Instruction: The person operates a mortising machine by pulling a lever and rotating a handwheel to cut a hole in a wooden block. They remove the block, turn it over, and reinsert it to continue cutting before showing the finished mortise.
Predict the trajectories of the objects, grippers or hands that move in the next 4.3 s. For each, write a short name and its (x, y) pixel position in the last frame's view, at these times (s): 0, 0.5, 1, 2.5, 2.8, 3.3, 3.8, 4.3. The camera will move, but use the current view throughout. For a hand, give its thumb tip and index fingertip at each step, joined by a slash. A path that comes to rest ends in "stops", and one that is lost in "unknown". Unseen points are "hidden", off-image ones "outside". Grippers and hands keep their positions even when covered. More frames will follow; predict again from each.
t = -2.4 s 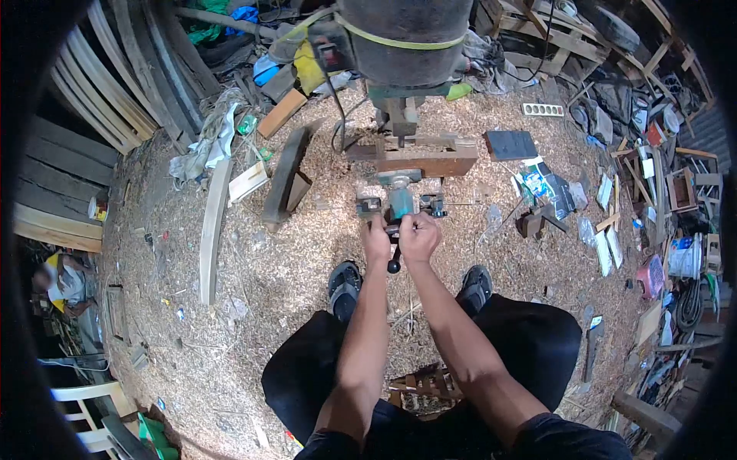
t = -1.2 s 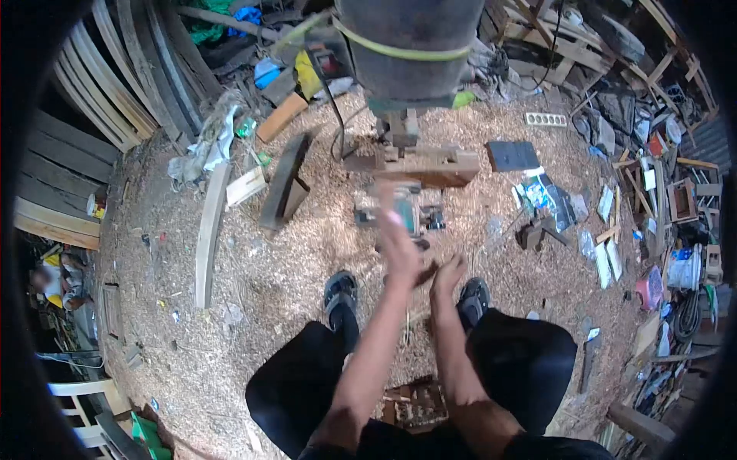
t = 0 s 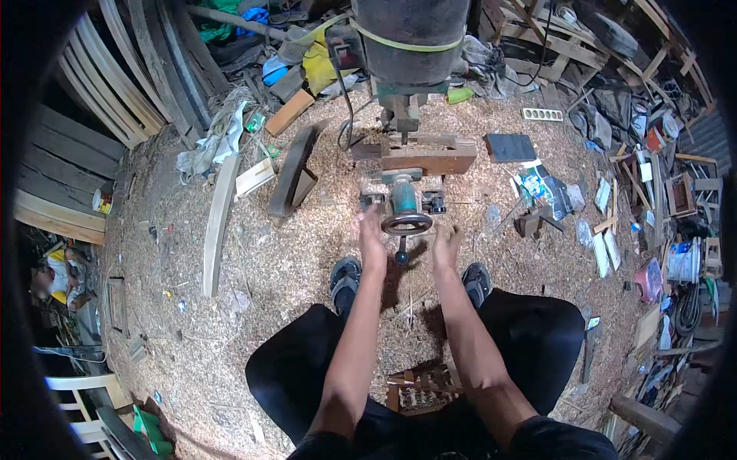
mortised wooden block: (428, 155) (428, 155) (428, 155) (542, 182) (491, 257) (408, 258) (438, 250) (457, 245)
left hand: (359, 214)/(374, 204) (363, 220)/(377, 208) (366, 217)/(376, 205) (441, 223)/(425, 191) (400, 283)/(374, 223) (317, 241)/(342, 234) (329, 240)/(359, 232) (351, 249)/(366, 226)
right hand: (434, 222)/(450, 224) (442, 217)/(450, 225) (435, 209)/(455, 209) (604, 182)/(593, 160) (594, 235)/(600, 184) (499, 273)/(501, 193) (528, 222)/(519, 206) (546, 228)/(537, 207)

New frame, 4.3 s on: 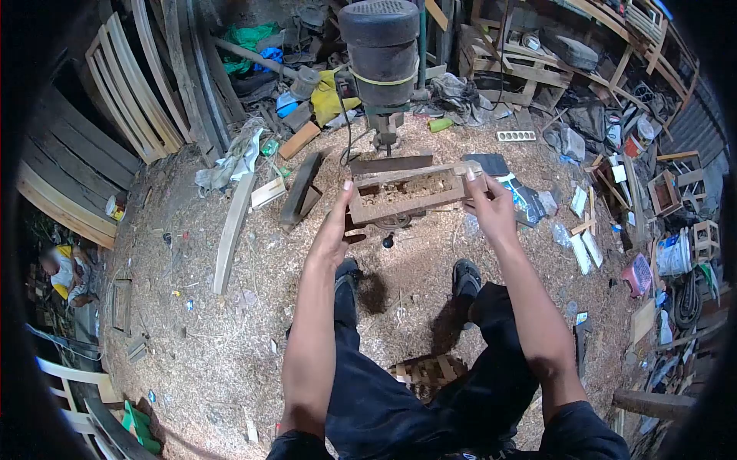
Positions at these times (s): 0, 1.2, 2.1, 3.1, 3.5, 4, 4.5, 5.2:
mortised wooden block: (412, 193) (408, 176) (400, 184) (410, 185) (379, 211) (371, 198) (385, 195) (383, 184)
left hand: (346, 182)/(357, 192) (337, 181)/(343, 172) (364, 204)/(325, 153) (375, 192)/(372, 198) (343, 180)/(359, 185) (303, 185)/(320, 183) (324, 190)/(336, 183) (322, 179)/(338, 172)
right hand: (470, 178)/(471, 173) (446, 193)/(474, 144) (473, 183)/(462, 157) (419, 216)/(434, 177) (410, 251)/(413, 199) (451, 180)/(450, 178) (436, 193)/(445, 179) (436, 178)/(444, 161)

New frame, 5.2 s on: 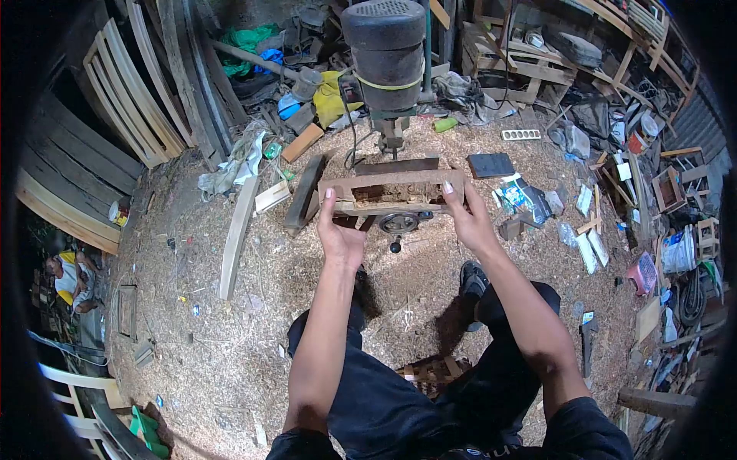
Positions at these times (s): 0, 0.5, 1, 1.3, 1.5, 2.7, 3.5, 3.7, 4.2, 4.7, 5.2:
mortised wooden block: (391, 193) (391, 190) (394, 199) (404, 189) (407, 189) (447, 174) (433, 170) (428, 166) (400, 165) (391, 167) (392, 165)
left hand: (329, 191)/(345, 181) (326, 192)/(341, 177) (331, 197)/(344, 190) (356, 188)/(354, 199) (360, 191)/(365, 198) (384, 180)/(378, 178) (389, 181)/(376, 174) (390, 178)/(382, 173) (374, 180)/(371, 174) (372, 176)/(365, 172) (374, 181)/(364, 174)
right hand: (446, 188)/(454, 168) (450, 188)/(457, 160) (452, 196)/(456, 174) (447, 190)/(457, 169) (442, 187)/(449, 167) (477, 173)/(481, 168) (464, 167)/(466, 164) (458, 162)/(462, 159) (430, 163)/(436, 157) (425, 169)/(429, 159) (424, 169)/(429, 159)

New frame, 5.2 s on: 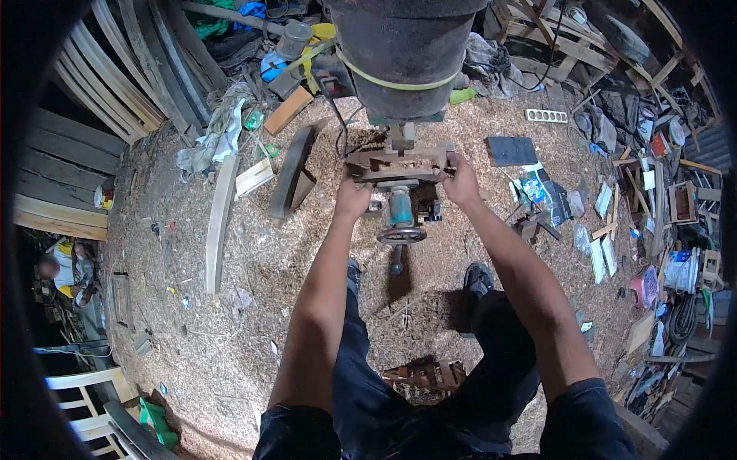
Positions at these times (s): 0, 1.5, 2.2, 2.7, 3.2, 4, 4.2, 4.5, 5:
left hand: (372, 185)/(359, 171) (373, 210)/(370, 201) (373, 214)/(357, 213) (376, 216)/(361, 205) (371, 222)/(357, 213) (380, 209)/(375, 202) (391, 210)/(393, 222) (367, 219)/(381, 225) (378, 213)/(384, 228)
right hand: (438, 171)/(446, 156) (418, 217)/(420, 209) (433, 222)/(422, 201) (428, 225)/(429, 208) (446, 222)/(450, 207) (433, 231)/(426, 227) (419, 218)/(409, 229) (387, 220)/(390, 221) (426, 215)/(415, 232)

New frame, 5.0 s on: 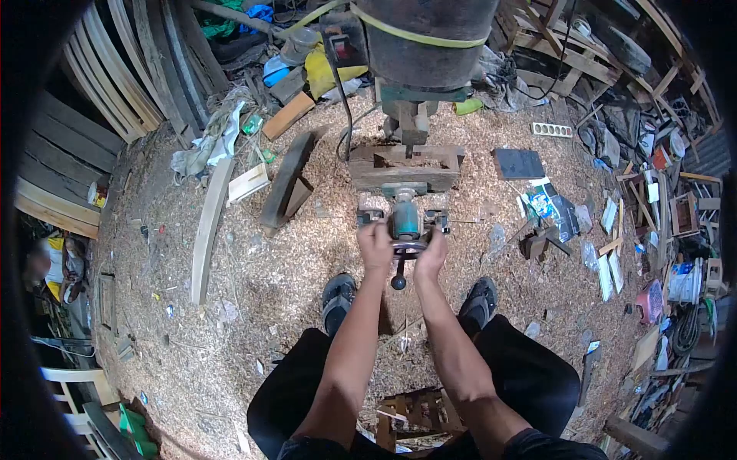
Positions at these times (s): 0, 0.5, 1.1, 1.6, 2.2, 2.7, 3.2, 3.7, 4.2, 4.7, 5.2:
left hand: (381, 221)/(387, 238) (413, 213)/(407, 227) (370, 225)/(378, 243) (408, 217)/(402, 229) (374, 226)/(384, 240) (405, 224)/(401, 236) (386, 227)/(390, 239) (405, 228)/(400, 231) (377, 233)/(386, 242) (405, 227)/(401, 235) (382, 237)/(388, 244)
right hand: (435, 225)/(422, 243) (441, 225)/(422, 243) (407, 223)/(410, 239) (445, 236)/(424, 238) (430, 224)/(419, 241) (424, 230)/(415, 242) (423, 226)/(417, 246) (443, 235)/(422, 242) (429, 228)/(421, 241) (435, 235)/(423, 243) (426, 231)/(420, 248)

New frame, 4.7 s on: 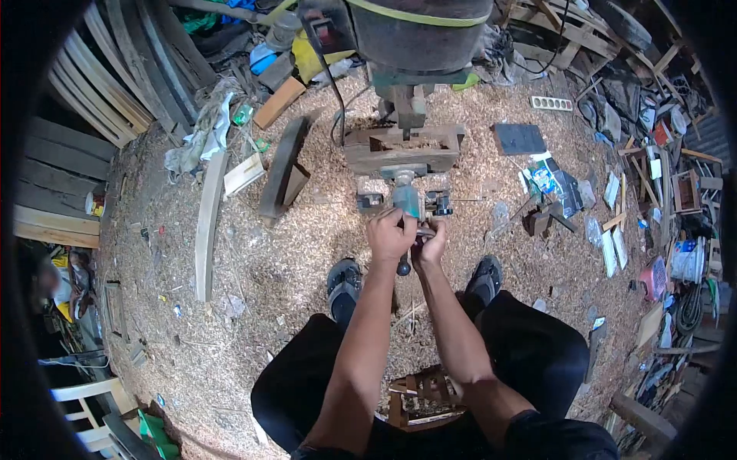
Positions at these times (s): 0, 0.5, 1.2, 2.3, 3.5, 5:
dark metal handwheel: (413, 235) (406, 231) (415, 231) (411, 249) stops
green lever with black grip: hidden hidden hidden outside outside (575, 134)
left hand: (407, 213)/(402, 221) (383, 223)/(390, 230) (414, 214)/(405, 219) (373, 182)/(364, 170) unknown
right hand: (437, 217)/(426, 226) (428, 214)/(423, 231) (430, 213)/(417, 225) (449, 184)/(451, 175) unknown

